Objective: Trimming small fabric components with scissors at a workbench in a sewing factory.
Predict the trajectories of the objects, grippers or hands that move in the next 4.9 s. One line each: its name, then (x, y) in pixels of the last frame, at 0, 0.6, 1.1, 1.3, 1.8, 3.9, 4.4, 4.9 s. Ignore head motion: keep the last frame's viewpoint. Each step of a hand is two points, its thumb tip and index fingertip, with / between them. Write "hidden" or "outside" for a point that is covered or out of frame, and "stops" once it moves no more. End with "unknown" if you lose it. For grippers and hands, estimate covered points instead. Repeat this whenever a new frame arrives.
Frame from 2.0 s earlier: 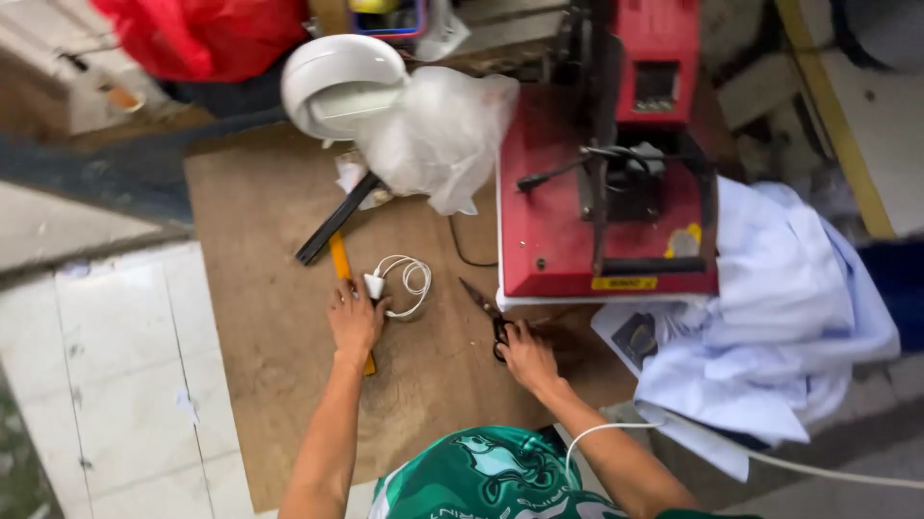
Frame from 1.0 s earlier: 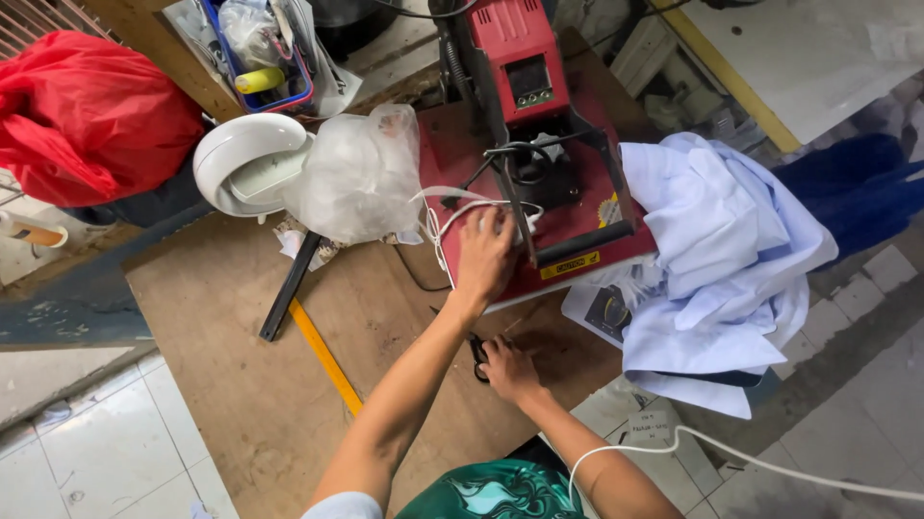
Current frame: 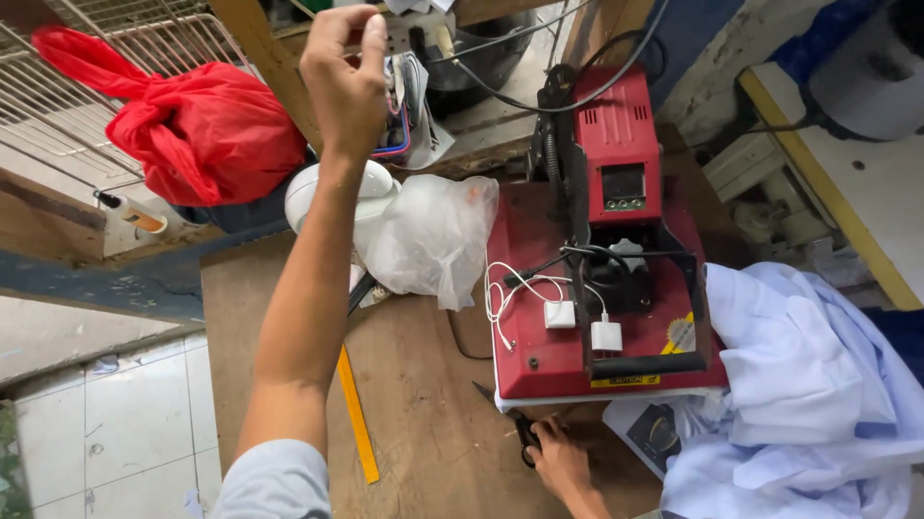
orange ruler: (355, 411) (355, 411) (355, 411) (355, 411) (355, 411) (361, 397) (385, 316) (385, 300)
pile of pale lavender-white fabric: (801, 389) (801, 389) (801, 389) (799, 406) (786, 407) (763, 365) stops
left hand: (374, 20)/(381, 13) (407, 290)/(407, 285) outside/(686, 512) (831, 483)/(810, 446) (689, 395)/(685, 395) outside outside (80, 510)/(97, 512)
right hand: (528, 451)/(535, 433) (606, 467)/(609, 452) (870, 430)/outside (785, 405)/(787, 406) (782, 438)/(767, 438) (347, 452)/(365, 422) (417, 313)/(410, 302) (465, 490)/(466, 476)

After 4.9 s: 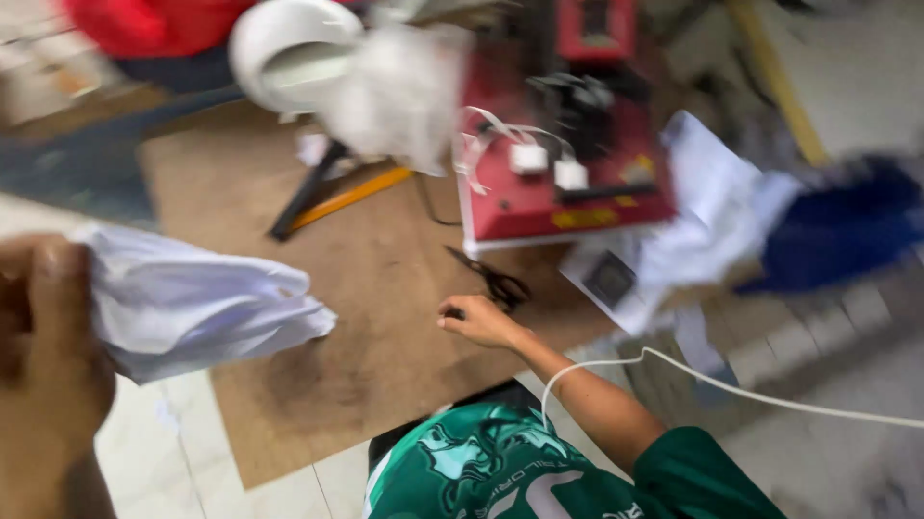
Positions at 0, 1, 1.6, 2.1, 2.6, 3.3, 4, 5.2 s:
white fabric piece with black mark: (195, 303) (405, 303) (422, 311) (439, 319) (389, 347) (386, 339) (379, 386) (334, 49)
white fabric piece: (696, 339) (696, 339) (696, 339) (782, 316) outside (716, 180) (688, 169) (688, 169)
left hand: (62, 250)/(80, 263) (473, 326)/(471, 325) unknown
right hand: (440, 323)/(439, 315) (648, 350)/(680, 348) (617, 311)/(625, 307) (817, 314)/(815, 305) outside (792, 223)/(789, 219) (525, 316)/(530, 246) outside

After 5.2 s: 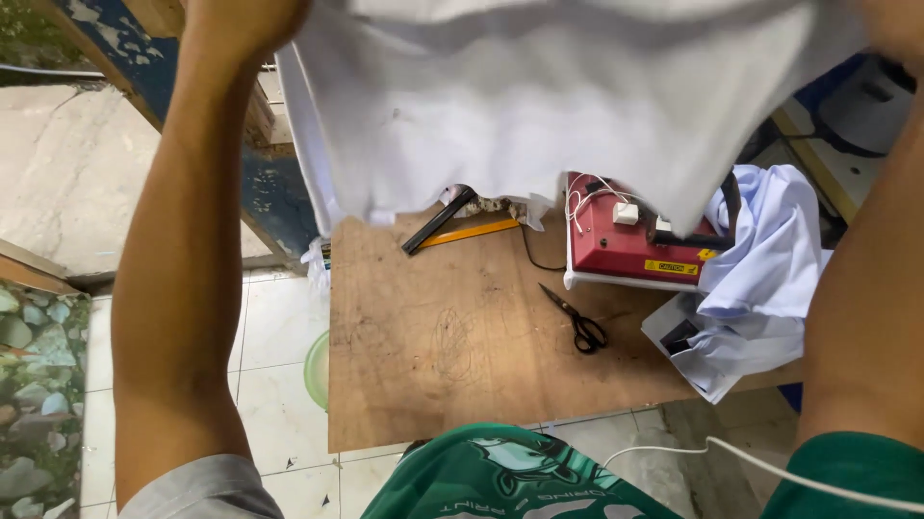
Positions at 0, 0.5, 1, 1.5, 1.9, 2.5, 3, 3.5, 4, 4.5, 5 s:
white fabric piece with black mark: (556, 108) (481, 205) (506, 272) (476, 227) (470, 232) (461, 232) (494, 238) (490, 247) (476, 242) (469, 261) (471, 277)
right hand: (779, 56)/(863, 60) (555, 142)/(538, 151) (551, 175)/(551, 174) (569, 168)/(556, 174) (521, 188)/(516, 200) (556, 202)/(557, 209) (525, 225)/(522, 220) (552, 213)/(543, 178) (508, 223)/(491, 198) (494, 231)/(494, 226) (486, 228)/(497, 247)

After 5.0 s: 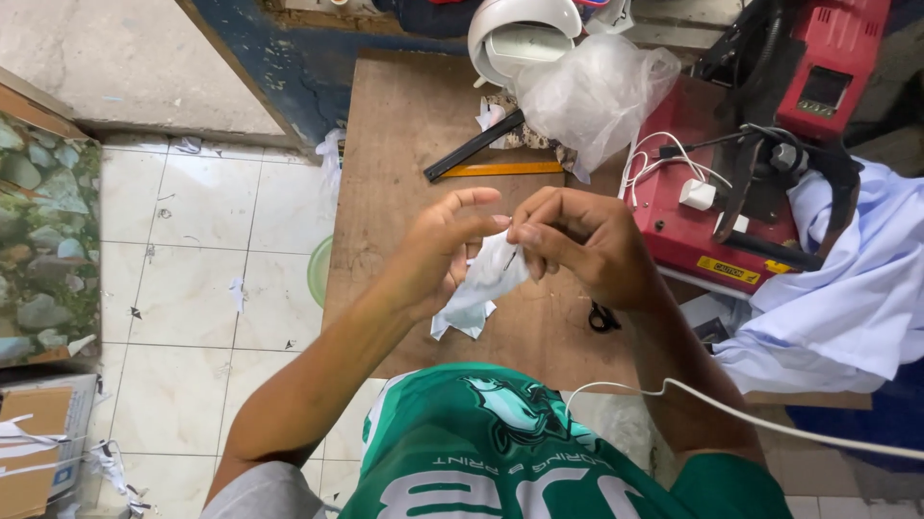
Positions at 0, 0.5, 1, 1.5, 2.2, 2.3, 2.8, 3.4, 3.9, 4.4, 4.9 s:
white fabric piece with black mark: (487, 281) (497, 271) (488, 212) (511, 269) (552, 242) (552, 248) (527, 267) (570, 293) (633, 260) (620, 291) (509, 261)
left hand: (509, 224)/(495, 202) (530, 223)/(524, 194) (498, 183)/(505, 146) (543, 236)/(534, 233) (552, 234)/(512, 261) (549, 226)/(520, 252) (520, 221)/(532, 197) (563, 277)/(550, 239) (603, 274)/(605, 265) (607, 280)/(612, 278) (532, 256)/(535, 270)
right hand: (521, 233)/(530, 259) (533, 223)/(540, 251) (570, 205)/(544, 177) (559, 233)/(556, 229) (586, 239)/(597, 231) (582, 264)/(595, 253) (594, 294)/(579, 305) (595, 228)/(615, 238) (636, 224)/(635, 220) (661, 192)/(691, 157) (558, 247)/(580, 262)

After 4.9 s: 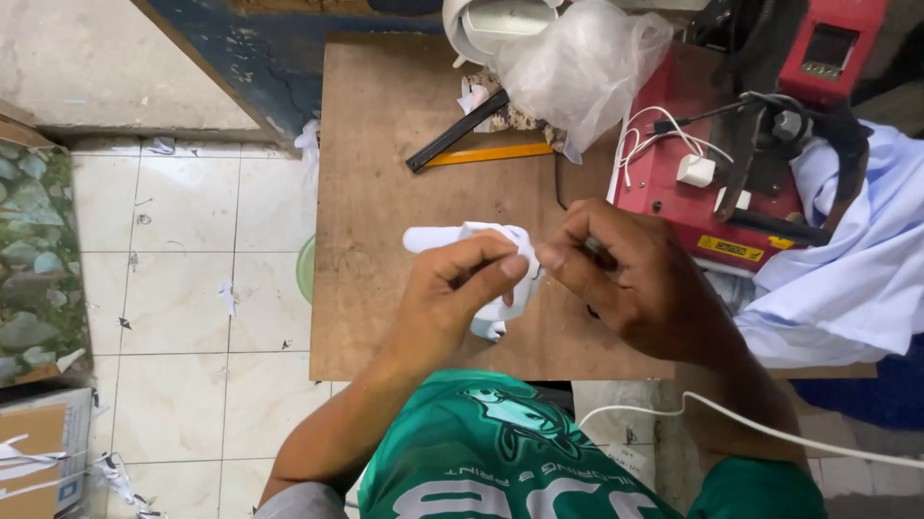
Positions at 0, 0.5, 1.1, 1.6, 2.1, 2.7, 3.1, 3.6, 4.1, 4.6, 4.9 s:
white fabric piece with black mark: (494, 271) (414, 263) (437, 269) (478, 340) (475, 336) (501, 328) (446, 315) (441, 308) (445, 306) (437, 310) (446, 315)
left hand: (520, 264)/(524, 278) (377, 183)/(388, 182) (441, 243)/(456, 240) (451, 298)/(464, 297) (457, 331)/(475, 340) (481, 346)/(483, 334) (414, 299)/(430, 304) (445, 327)/(448, 332) (445, 323)/(440, 335) (436, 319)/(418, 339) (453, 328)/(449, 335)
right hand: (549, 253)/(574, 267) (509, 288)/(522, 300) (497, 249)/(461, 205) (497, 290)/(514, 306) (504, 313)/(511, 310) (511, 306)/(527, 308) (506, 383)/(505, 361) (473, 323)/(485, 317) (482, 339)/(491, 319) (528, 273)/(527, 286) (483, 312)/(495, 322)

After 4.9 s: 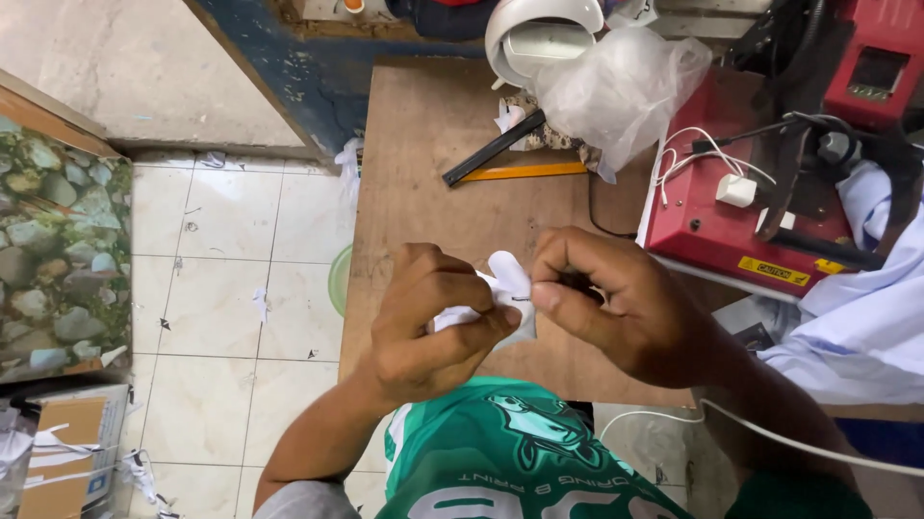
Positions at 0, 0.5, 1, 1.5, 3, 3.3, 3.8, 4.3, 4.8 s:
black scissors: hidden hidden hidden hidden (614, 307) (618, 303) (612, 302) (641, 299) (602, 319)
white fabric piece with black mark: (502, 296) (503, 274) (510, 272) (486, 288) (480, 305) (480, 307) (476, 312) (481, 311) (484, 298)
left hand: (510, 306)/(505, 313) (517, 294)/(508, 278) (519, 275)/(526, 276) (484, 267)/(499, 271) (486, 288)/(492, 291) (486, 286)/(499, 305) (484, 286)/(489, 310) (485, 286)/(493, 303) (493, 295)/(499, 286)
right hand: (538, 294)/(549, 306) (535, 264)/(537, 282) (527, 259)/(540, 276) (554, 255)/(550, 278) (596, 347)/(614, 327) (597, 371)/(655, 336) (604, 362)/(655, 318) (611, 360)/(654, 324) (601, 350)/(611, 344)

